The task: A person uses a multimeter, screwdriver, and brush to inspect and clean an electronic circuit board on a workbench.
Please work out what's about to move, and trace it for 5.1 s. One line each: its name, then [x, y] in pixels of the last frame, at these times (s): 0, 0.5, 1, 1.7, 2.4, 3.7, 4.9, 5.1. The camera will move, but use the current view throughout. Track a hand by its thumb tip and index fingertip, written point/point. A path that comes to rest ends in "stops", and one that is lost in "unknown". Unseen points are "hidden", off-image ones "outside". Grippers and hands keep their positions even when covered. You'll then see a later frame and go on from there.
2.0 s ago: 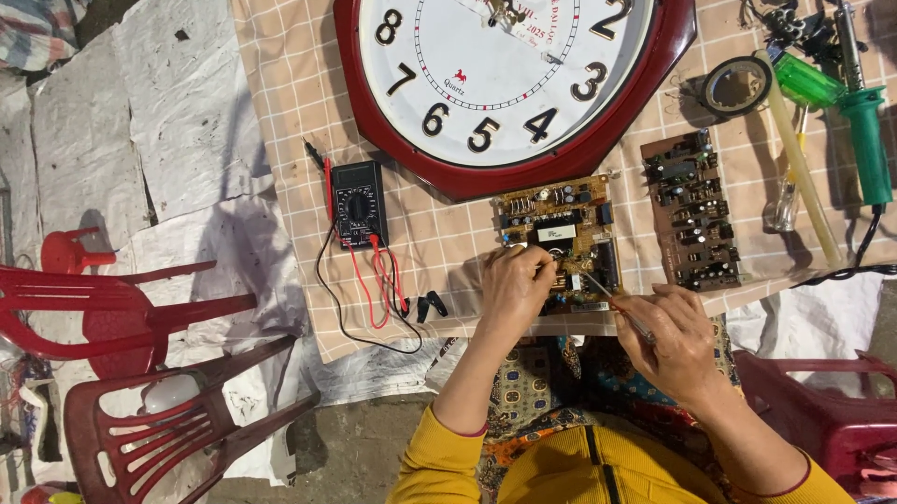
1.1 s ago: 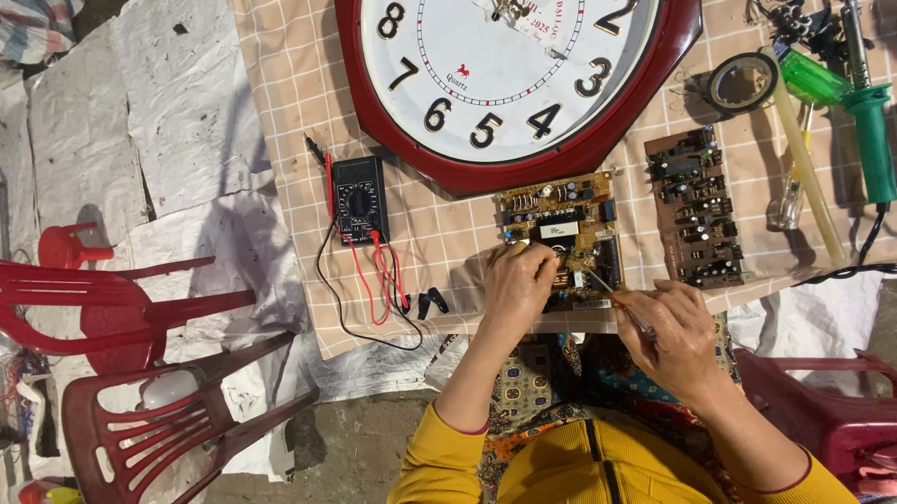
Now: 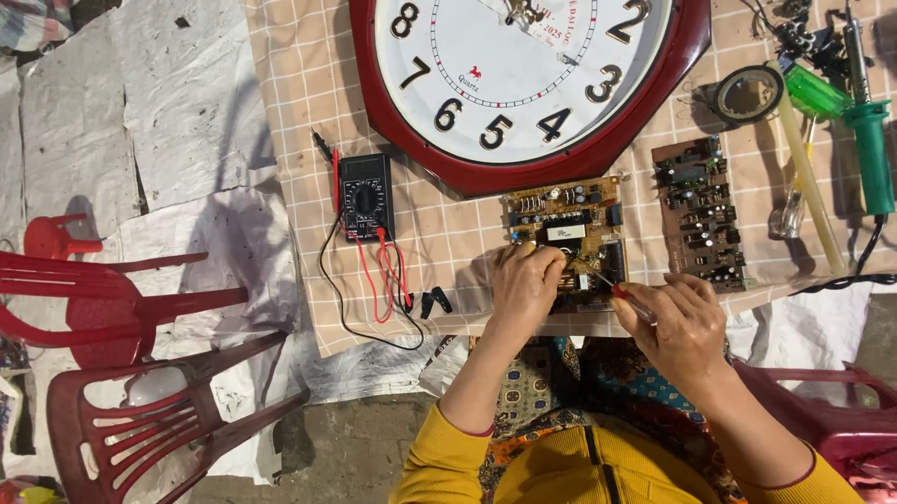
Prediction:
small red-handled screwdriver: [617, 290] [610, 292] [605, 283] [601, 282] [629, 300] [652, 329] [621, 328] [614, 330]
small white wiping scrap: hidden hidden hidden hidden hidden [618, 326] [593, 328] [585, 328]
left hand: [562, 265]/[561, 265] [561, 265]/[561, 263] [551, 267]/[558, 270] [543, 277]/[552, 283] [549, 269]/[550, 260] [613, 331]/[611, 325] [591, 335]/[590, 326] [569, 324]/[573, 329]
right hand: [619, 299]/[627, 287] [616, 303]/[615, 289] [601, 289]/[625, 289] [596, 284]/[613, 283] [640, 311]/[648, 308] [630, 333]/[624, 331] [605, 333]/[604, 333] [591, 340]/[594, 333]

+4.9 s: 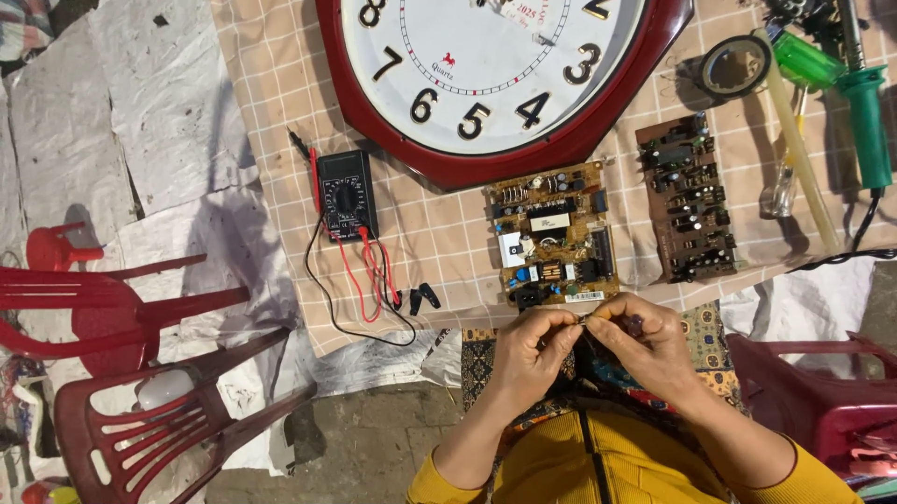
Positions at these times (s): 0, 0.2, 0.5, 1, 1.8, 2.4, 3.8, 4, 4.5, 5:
small red-handled screwdriver: [608, 321] [600, 323] [592, 324] [595, 323] [597, 323] [605, 318] [606, 286] [603, 285] [597, 280] [591, 279]
small white wiping scrap: [579, 322] [571, 322] [560, 319] [561, 319] [569, 317] [576, 326] [529, 244] stops
left hand: [577, 330]/[576, 321] [555, 318]/[560, 323] [554, 314]/[552, 319] [560, 320]/[557, 325] [559, 316]/[558, 324] [572, 321]/[567, 324] [533, 249]/[529, 257] [533, 248]/[530, 255] [536, 250]/[532, 258] [537, 256]/[533, 267]
right hand: [592, 326]/[591, 326] [577, 334]/[581, 326] [570, 343]/[576, 335] [583, 331]/[585, 330] [580, 338]/[581, 320] [599, 317]/[595, 331] [611, 290]/[613, 301] [604, 288]/[606, 299] [596, 285]/[596, 292] [589, 284]/[594, 293]

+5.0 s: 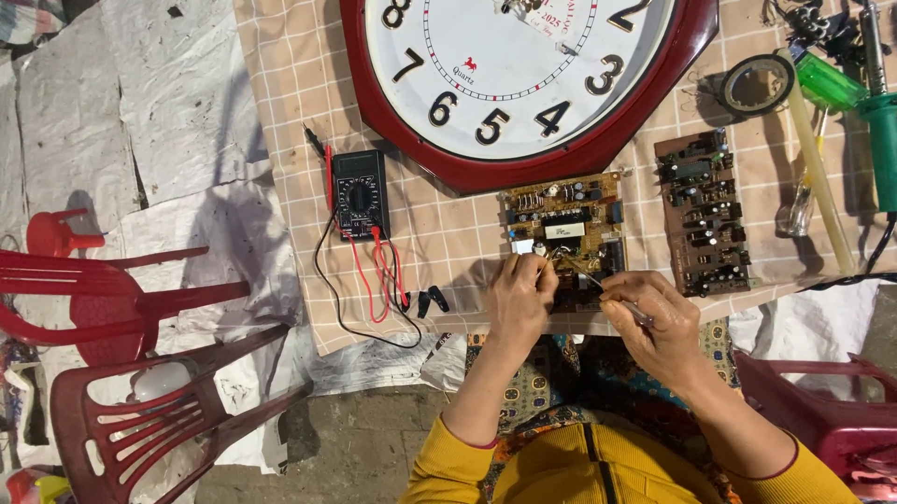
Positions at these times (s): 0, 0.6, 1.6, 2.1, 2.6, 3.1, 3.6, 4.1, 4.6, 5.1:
small red-handled screwdriver: [607, 290] [611, 290] [608, 295] [610, 296] [637, 298] [617, 282] [614, 281] [629, 277] [630, 285] [625, 286]
left hand: [551, 265]/[547, 275] [546, 262]/[545, 272] [558, 255]/[553, 258] [563, 267]/[559, 266] [559, 273]/[559, 272] [540, 300]/[549, 289] [539, 300]/[550, 289] [547, 264]/[546, 263] stops
right hand: [605, 295]/[609, 304] [610, 290]/[611, 301] [605, 294]/[607, 305] [604, 294]/[606, 303] [642, 299]/[642, 312] [612, 273]/[616, 289] [607, 268]/[610, 286] [632, 267]/[628, 286] [627, 277]/[631, 300] [621, 278]/[623, 297]

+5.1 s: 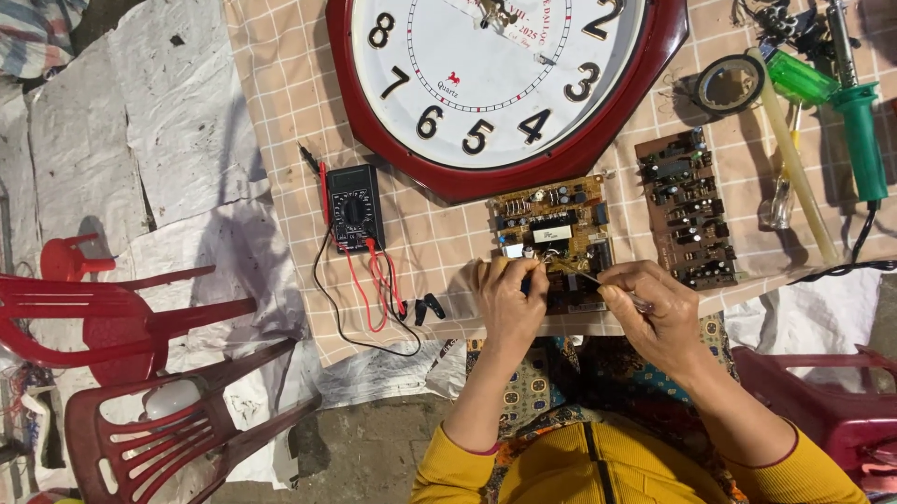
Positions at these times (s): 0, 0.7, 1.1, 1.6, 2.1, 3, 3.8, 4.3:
small red-handled screwdriver: [608, 286] [597, 288] [593, 289] [587, 292] [633, 308] [751, 325] [766, 338] [651, 321]
left hand: [540, 264]/[537, 272] [539, 273]/[538, 277] [540, 276]/[537, 281] [540, 271]/[535, 276] [544, 273]/[541, 278] [555, 283]/[551, 282] [563, 272]/[555, 271] [552, 278]/[550, 274]
right hand: [603, 278]/[607, 297] [594, 285]/[597, 298] [589, 285]/[590, 297] [584, 289]/[590, 300] [633, 314]/[625, 319] [773, 334]/[754, 339] [787, 351]/[772, 349] [651, 324]/[648, 325]

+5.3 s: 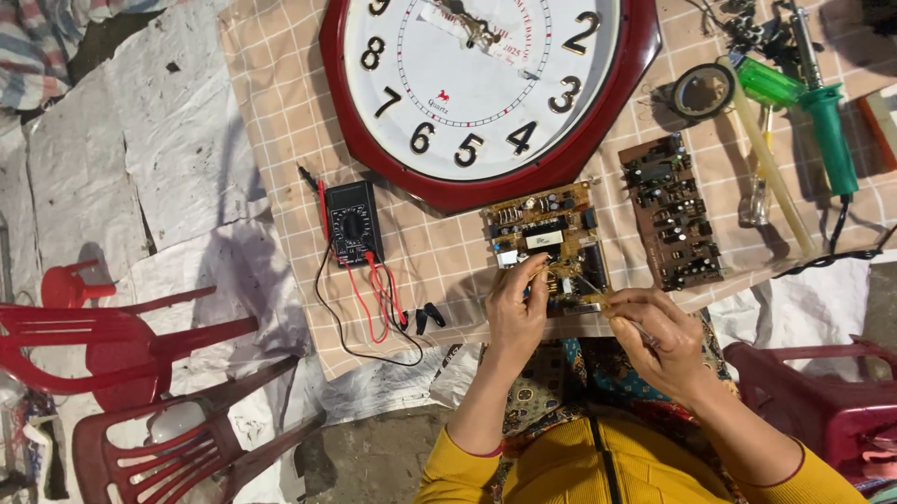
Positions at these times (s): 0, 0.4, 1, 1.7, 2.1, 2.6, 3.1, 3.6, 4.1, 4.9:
small red-handled screwdriver: [612, 304] [613, 297] [622, 318] [630, 315] [630, 330] [629, 322] [625, 320] [626, 315] [616, 315] [615, 318]
small white wiping scrap: hidden hidden [595, 318] [603, 318] [604, 340] [609, 327] [602, 323] [599, 314] [591, 308] [595, 322]
left hand: [537, 276]/[542, 260] [567, 303]/[567, 276] [594, 320]/[596, 320] [603, 334]/[601, 341] [595, 335]/[599, 343] [609, 337]/[609, 334] [603, 327]/[605, 330] [603, 323]/[603, 328] [584, 310]/[584, 317] [595, 321]/[595, 326]
right hand: [613, 309]/[606, 314] [603, 308]/[600, 294] [603, 316]/[604, 310] [622, 321]/[611, 316] [623, 332]/[609, 330] [614, 326]/[616, 326] [611, 326]/[610, 323] [609, 320]/[603, 315] [605, 323]/[600, 330] [597, 317]/[605, 322]

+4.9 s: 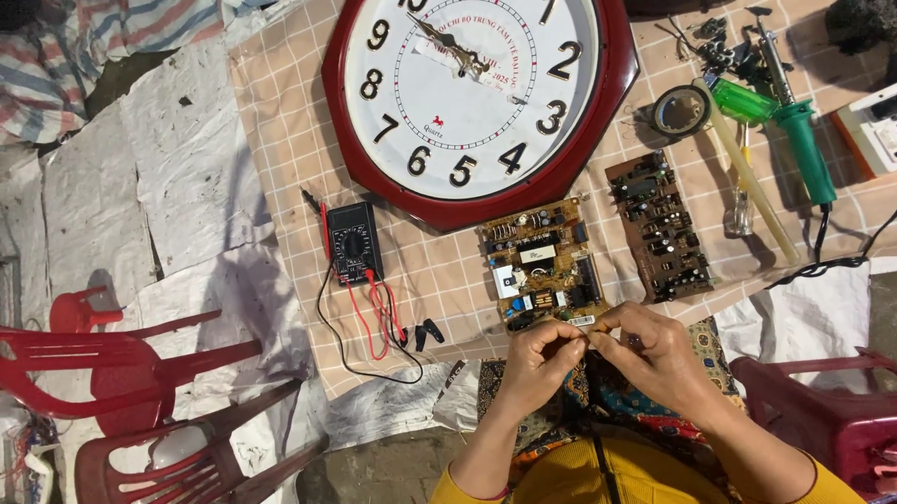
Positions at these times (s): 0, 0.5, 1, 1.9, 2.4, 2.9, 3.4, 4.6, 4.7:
small red-handled screwdriver: [603, 332] [600, 334] [607, 336] [595, 343] [587, 343] [659, 361] [645, 337] [600, 314] [596, 314]
small white wiping scrap: [584, 336] [580, 337] [584, 336] [571, 339] [562, 344] [512, 309] [518, 275] stops
left hand: [584, 335]/[585, 341] [574, 341]/[575, 339] [577, 337]/[575, 337] [569, 346]/[569, 348] [548, 348]/[552, 346] [510, 322]/[512, 312] [522, 285]/[529, 272] [519, 293]/[525, 283] [518, 289]/[525, 279]
right hand: [586, 331]/[594, 336] [590, 344]/[586, 328] [593, 339]/[591, 338] [586, 348]/[583, 344] [585, 346]/[580, 342] [696, 350]/[650, 355] [665, 330]/[635, 334] [600, 322]/[603, 335] [592, 322]/[599, 333]

